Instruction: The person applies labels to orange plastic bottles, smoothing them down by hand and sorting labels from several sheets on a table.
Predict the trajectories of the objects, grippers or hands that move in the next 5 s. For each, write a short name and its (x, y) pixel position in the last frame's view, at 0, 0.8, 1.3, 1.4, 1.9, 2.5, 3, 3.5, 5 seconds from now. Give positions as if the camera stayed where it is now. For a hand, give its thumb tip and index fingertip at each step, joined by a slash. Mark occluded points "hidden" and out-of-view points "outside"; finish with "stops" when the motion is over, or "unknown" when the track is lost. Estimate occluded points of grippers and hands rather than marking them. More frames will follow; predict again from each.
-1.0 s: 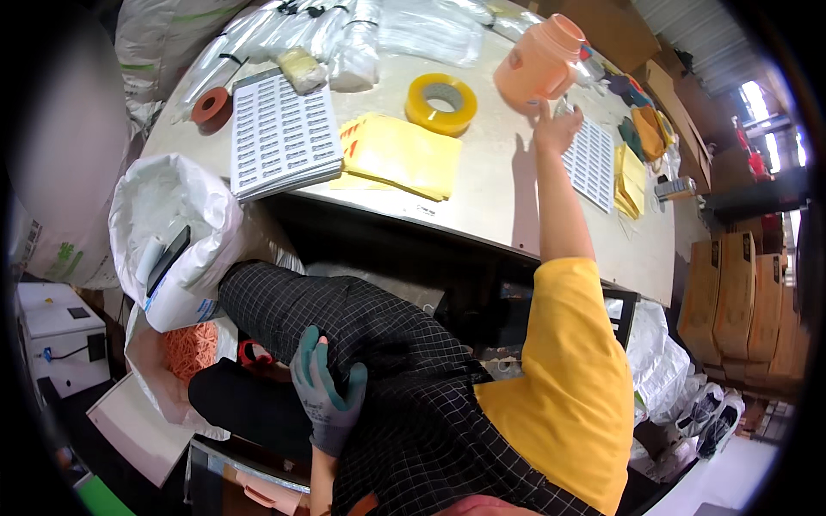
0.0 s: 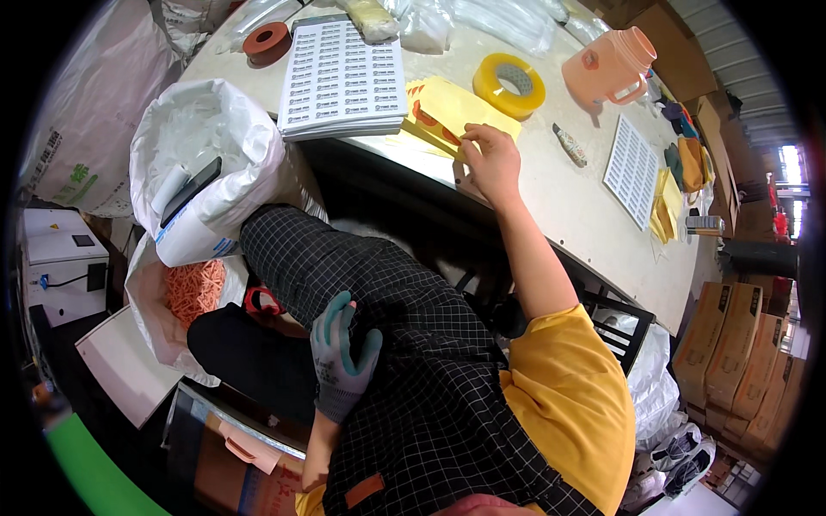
peach plastic bottle with handle: (248, 448) (248, 448) (248, 448) (253, 452) (184, 378) (239, 394) (228, 400) (121, 403) (211, 373)
left hand: (372, 333)/(351, 300) (349, 348)/(314, 323) (253, 432)/(256, 444) (260, 439)/(266, 447) (208, 431)/(198, 416) (241, 397)/(221, 381) (286, 390)/(274, 388) (202, 370)/(148, 410) (312, 379)/(248, 374)
right hand: (466, 141)/(467, 137) (449, 185)/(441, 187) (359, 209)/(355, 202) (333, 220)/(324, 210) (257, 374)/(216, 312) (268, 398)/(224, 361) (271, 403)/(235, 376) (211, 311)/(177, 301) (217, 127)/(201, 133)

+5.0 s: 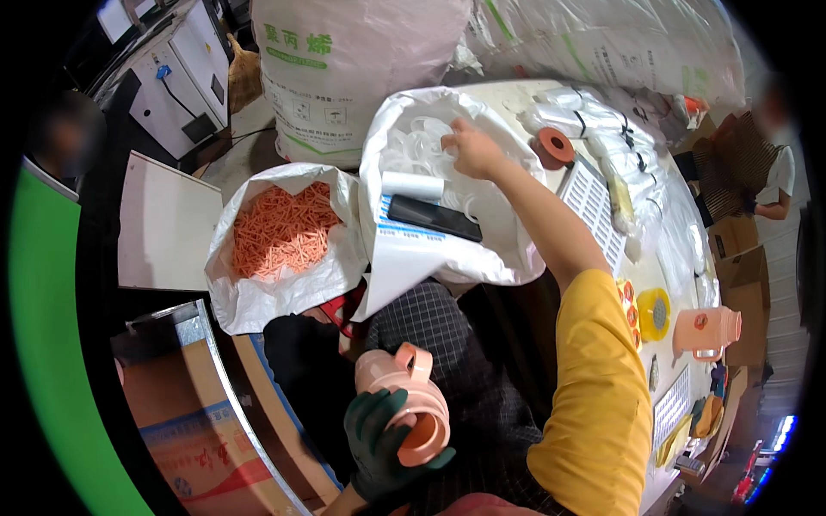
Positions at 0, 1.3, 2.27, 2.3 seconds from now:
peach plastic bottle with handle: (405, 400) (424, 399) (412, 381) (412, 380)
clear plastic ring: hidden (493, 229) (410, 368) (410, 368)
left hand: (451, 446)/(414, 414) (454, 433)/(433, 402) (423, 403)/(405, 381) (422, 401)/(405, 378)
right hand: (461, 162)/(443, 150) (498, 233)/(497, 224) (432, 416)/(431, 395) (430, 416)/(431, 396)

